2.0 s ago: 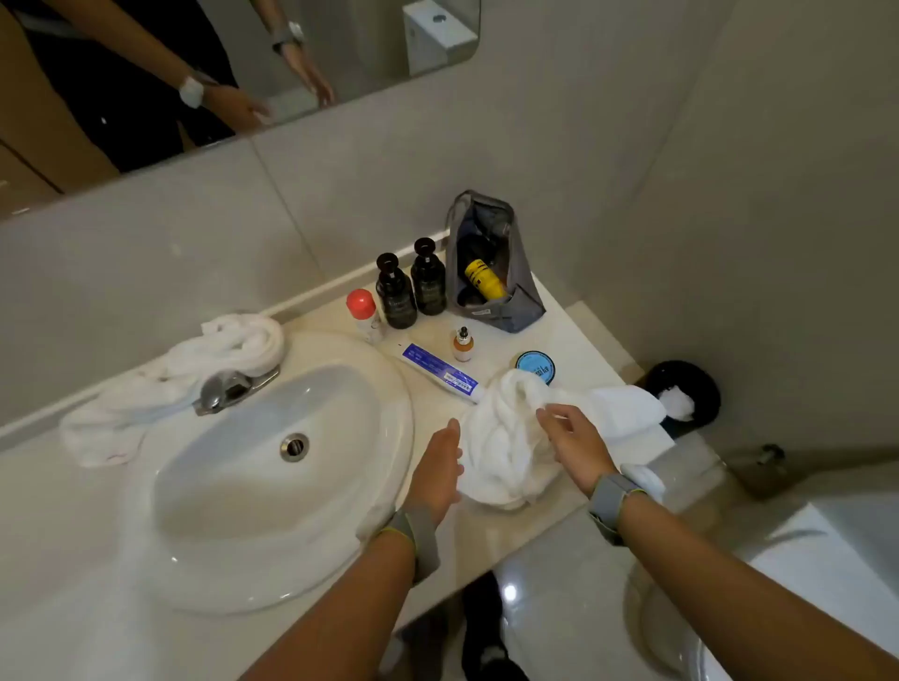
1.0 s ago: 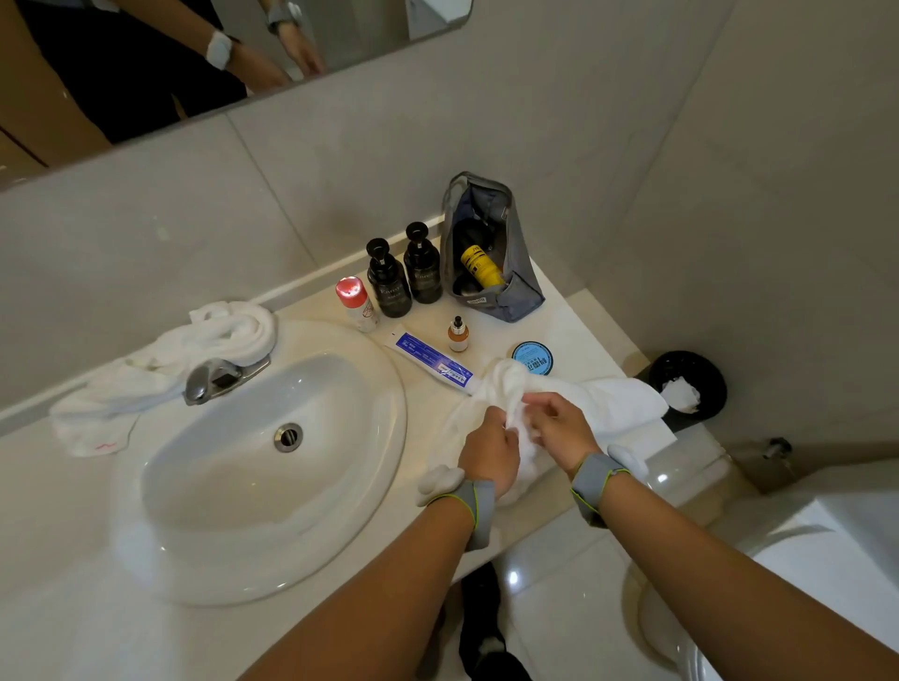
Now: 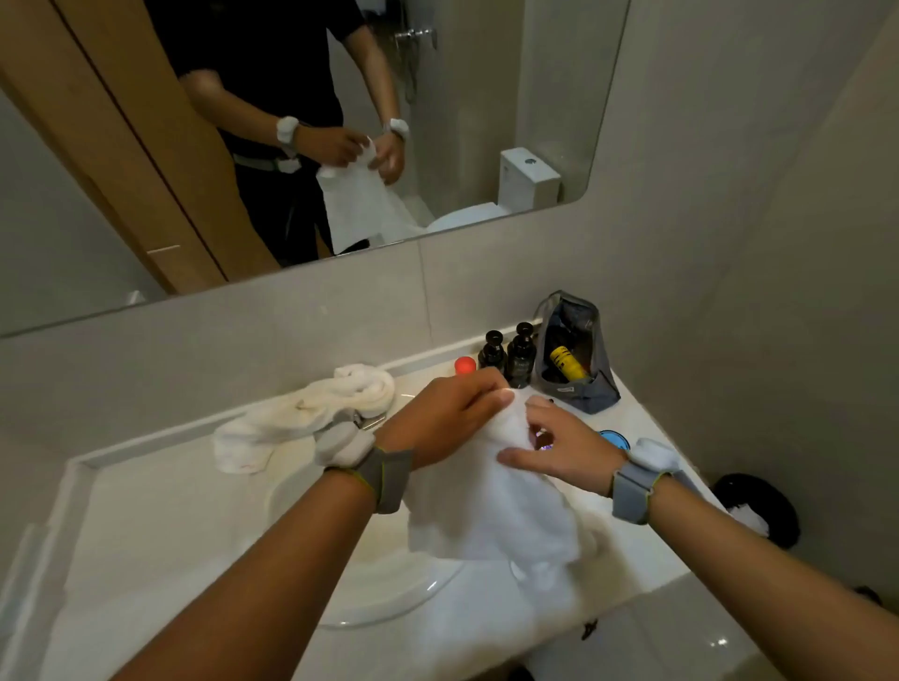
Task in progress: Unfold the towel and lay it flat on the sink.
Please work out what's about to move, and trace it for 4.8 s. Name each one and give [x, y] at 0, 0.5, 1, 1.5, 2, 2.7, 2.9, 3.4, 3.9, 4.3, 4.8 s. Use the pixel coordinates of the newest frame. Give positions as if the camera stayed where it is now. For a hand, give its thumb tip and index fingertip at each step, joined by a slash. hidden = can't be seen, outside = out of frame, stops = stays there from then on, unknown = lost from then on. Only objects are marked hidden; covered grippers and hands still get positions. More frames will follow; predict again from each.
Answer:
white hand towel: [492, 498] [367, 471] [299, 494] [270, 456] [261, 459] [287, 496] [293, 543] [331, 670] outside [393, 625] [397, 599]
left hand: [507, 391]/[502, 409] [340, 372]/[346, 386] [210, 352]/[230, 363] [127, 305]/[150, 323] [109, 304]/[133, 324] [31, 430]/[77, 429] [32, 523]/[81, 506] outside outside [208, 588]/[214, 589] [226, 544]/[235, 542]
right hand: [497, 453]/[515, 443] [406, 477]/[408, 458] [417, 454]/[429, 444] [378, 395]/[379, 423] [398, 429]/[399, 420] [560, 420]/[539, 413] [586, 421]/[564, 413] [640, 490]/[629, 489] [643, 527]/[633, 531] [571, 461]/[572, 466] [538, 435]/[542, 436]

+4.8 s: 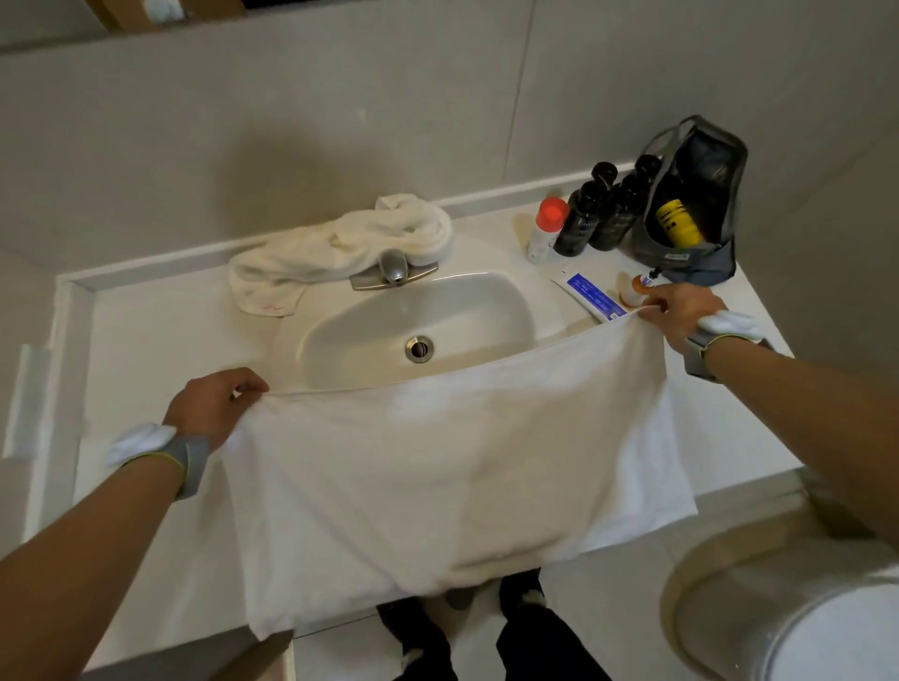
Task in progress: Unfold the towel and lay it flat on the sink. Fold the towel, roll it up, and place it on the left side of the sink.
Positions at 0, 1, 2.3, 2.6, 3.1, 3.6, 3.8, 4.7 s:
white hand towel: [457, 470] [531, 472] [442, 499] [390, 508] [327, 512] [341, 505] [337, 513] [362, 511]
left hand: [258, 393]/[268, 392] [616, 359]/[631, 335] [552, 325]/[527, 339] [410, 349]/[420, 349] [212, 385]/[243, 381] [247, 446]/[222, 408] [255, 490]/[223, 476] [272, 574]/[286, 593]
right hand: [642, 310]/[643, 311] [680, 494]/[701, 494] [581, 586]/[603, 577] [425, 619]/[445, 605] [239, 651]/[264, 646] [256, 617]/[267, 613] [362, 530]/[372, 535] [457, 576]/[478, 578]

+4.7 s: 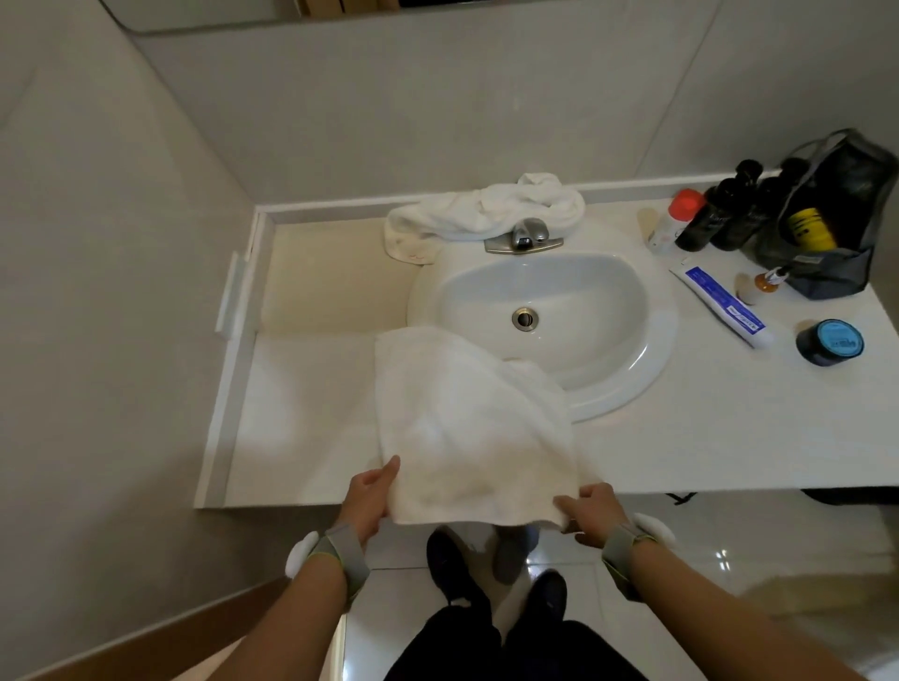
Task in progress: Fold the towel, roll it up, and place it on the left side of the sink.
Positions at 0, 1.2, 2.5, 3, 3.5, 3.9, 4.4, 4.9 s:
white hand towel: [475, 433] [483, 501] [469, 441] [472, 442] [430, 423] [399, 400] [396, 394] [394, 392]
left hand: [401, 461]/[399, 488] [374, 577]/[378, 568] [380, 400]/[369, 412] [393, 465]/[358, 458] [354, 360]/[352, 349] [360, 307]/[365, 300] [393, 493]/[388, 461] [372, 471]/[377, 466]
right hand: [553, 503]/[570, 511] [610, 583]/[609, 575] [554, 382]/[560, 391] [536, 395]/[541, 386] [501, 449]/[517, 444] [442, 471]/[461, 466] [450, 455]/[462, 448] [438, 505]/[425, 474]

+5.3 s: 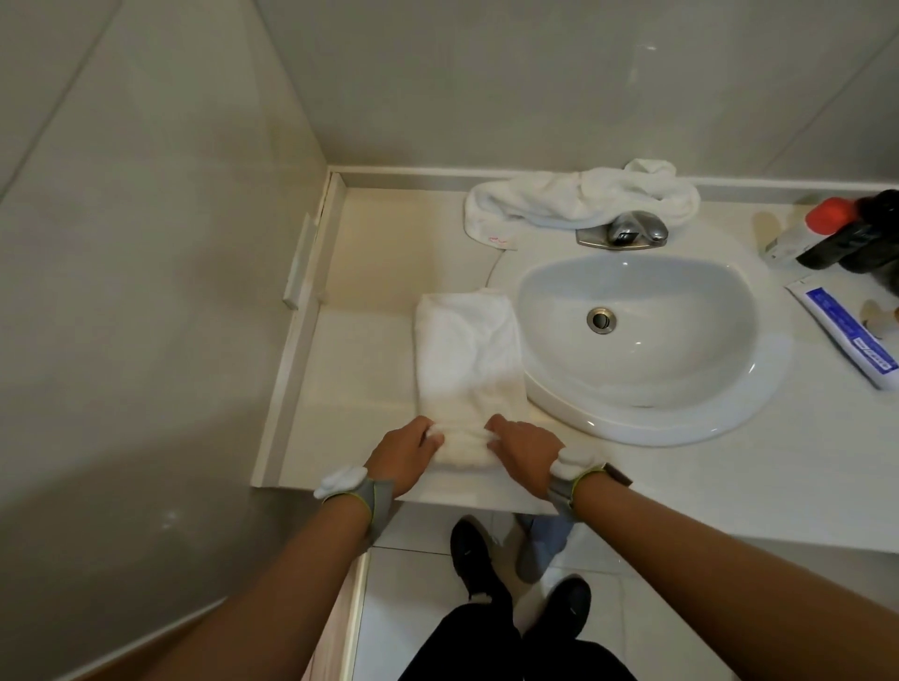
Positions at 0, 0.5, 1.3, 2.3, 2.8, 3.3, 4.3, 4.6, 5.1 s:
white hand towel: [469, 382] [472, 383] [486, 418] [491, 431] [528, 419] [523, 423] [457, 279] [401, 229] [377, 235]
left hand: [440, 433]/[435, 438] [462, 448]/[465, 431] [464, 489]/[471, 427] [472, 455]/[471, 402] [492, 400]/[460, 411] [486, 457]/[468, 423] [422, 285]/[415, 283] [370, 239]/[364, 242] [350, 245]/[335, 248]
right hand: [489, 438]/[492, 430] [488, 424]/[495, 436] [482, 455]/[492, 444] [501, 456]/[512, 423] [553, 451]/[582, 420] [554, 421]/[574, 428] [494, 300]/[502, 292] [435, 266]/[449, 237] [413, 260]/[423, 237]

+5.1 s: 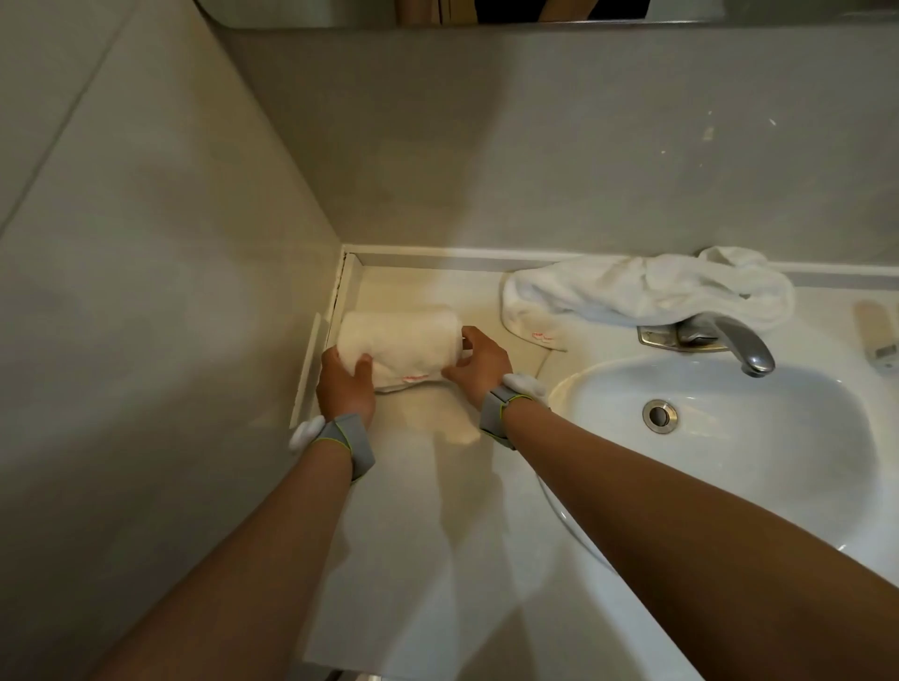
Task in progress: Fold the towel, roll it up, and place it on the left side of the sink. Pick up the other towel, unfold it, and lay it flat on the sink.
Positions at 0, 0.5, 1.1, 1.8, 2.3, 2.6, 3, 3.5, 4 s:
white hand towel: [400, 347] [377, 348] stops
white hand towel: [646, 291] [646, 291] [657, 291] [744, 288] outside outside hidden hidden outside
left hand: [367, 353]/[349, 350] [505, 294]/[489, 249] [604, 330]/[606, 272] [673, 274]/[651, 281] outside/[886, 178] unknown
right hand: [443, 370]/[453, 336] [629, 271]/[631, 257] [730, 299]/[731, 282] [853, 279]/[851, 286] outside outside outside outside outside

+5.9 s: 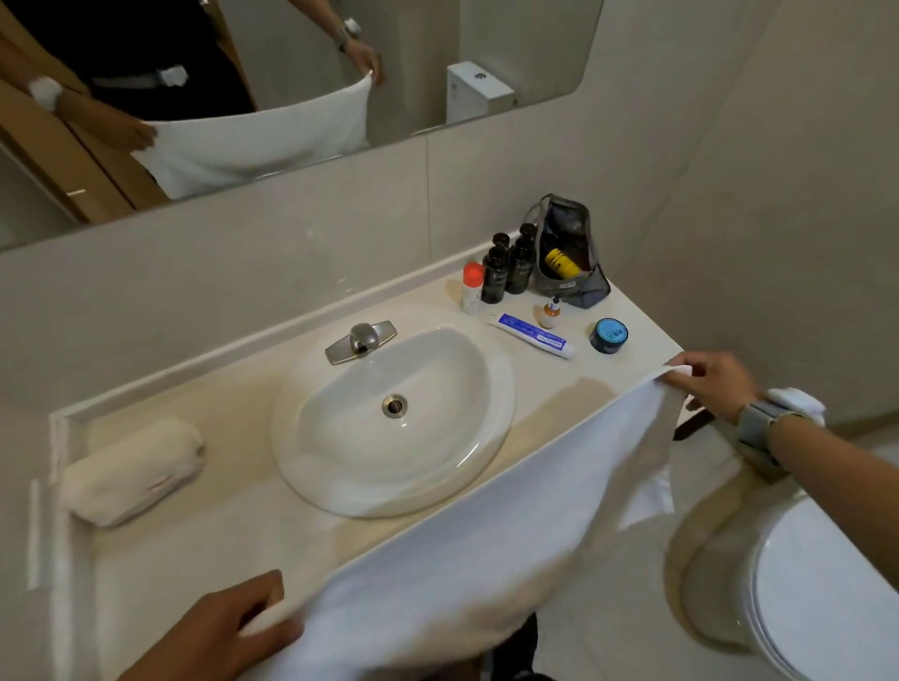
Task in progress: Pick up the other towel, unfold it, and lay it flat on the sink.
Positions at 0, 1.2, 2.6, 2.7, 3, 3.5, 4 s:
white hand towel: hidden [462, 477] [522, 460] [522, 462] [491, 457] [442, 495] [389, 512]

